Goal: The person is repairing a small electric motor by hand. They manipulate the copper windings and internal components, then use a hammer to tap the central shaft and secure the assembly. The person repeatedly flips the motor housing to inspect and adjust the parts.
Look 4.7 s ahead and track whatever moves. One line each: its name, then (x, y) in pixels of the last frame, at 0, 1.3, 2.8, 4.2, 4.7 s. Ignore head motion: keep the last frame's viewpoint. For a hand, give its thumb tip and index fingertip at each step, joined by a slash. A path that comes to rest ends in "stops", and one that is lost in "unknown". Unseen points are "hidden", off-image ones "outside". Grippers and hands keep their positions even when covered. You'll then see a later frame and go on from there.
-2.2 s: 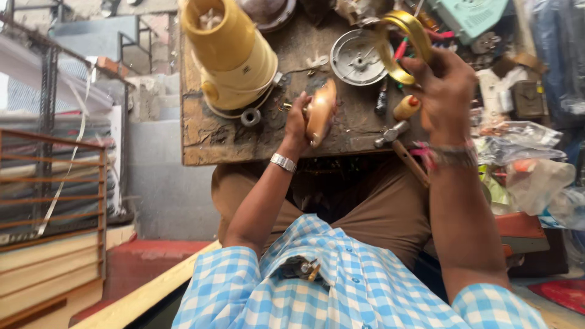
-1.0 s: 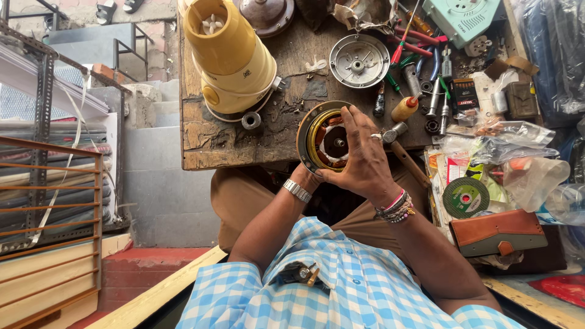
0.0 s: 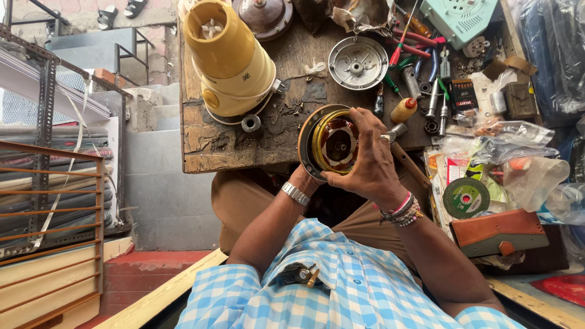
motor housing with copper windings: (333, 143) (340, 143) (323, 129) (354, 145) (354, 148)
gold metal ring: (338, 143) (341, 144) (323, 129) (353, 144) (353, 148)
hammer with wooden handle: (405, 157) (405, 157) (386, 147) (392, 158) (392, 158)
left hand: (329, 129)/(345, 119) (296, 131)/(326, 130) (293, 126)/(305, 120) (311, 126)/(332, 129) (313, 127)/(334, 133)
right hand: (326, 176)/(353, 111) (382, 133)/(365, 132) (382, 174)/(391, 146) (350, 159)/(355, 134) (348, 163)/(351, 138)

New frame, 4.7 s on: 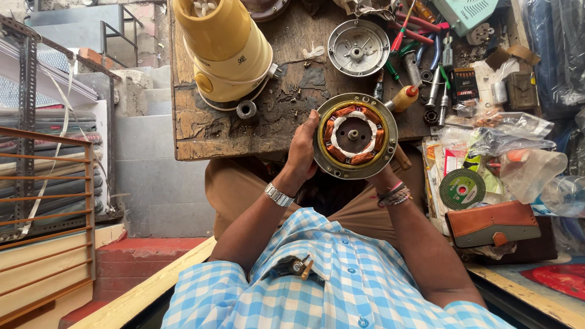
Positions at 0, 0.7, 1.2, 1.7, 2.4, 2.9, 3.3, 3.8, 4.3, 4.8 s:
motor housing with copper windings: (354, 135) (354, 138) (325, 122) (318, 144) (294, 144) (276, 143) (280, 146) (283, 145) (276, 138) (300, 120)
gold metal ring: (353, 135) (353, 138) (322, 122) (321, 148) (296, 145) (279, 143) (282, 146) (285, 144) (279, 138) (304, 120)
round metal motor cover: (357, 48) (357, 48) (357, 48) (357, 48) (358, 52) outside (359, 14) (356, 22) (396, 39) (361, 119)
left hand: (312, 113)/(334, 119) (312, 113)/(336, 119) (283, 105)/(310, 104) (278, 128)/(324, 123) (280, 133)/(314, 126) (261, 134)/(293, 122) (266, 135)/(297, 126) (266, 133)/(301, 126) (253, 129)/(290, 116) (281, 106)/(307, 98)
right hand: (347, 151)/(351, 125) (345, 151)/(348, 128) (351, 155)/(350, 142) (348, 104)/(333, 108) (358, 71)/(351, 75) (380, 20)/outside (384, 23)/outside (381, 31)/(386, 9) (449, 46)/(422, 41) (384, 99)/(339, 90)

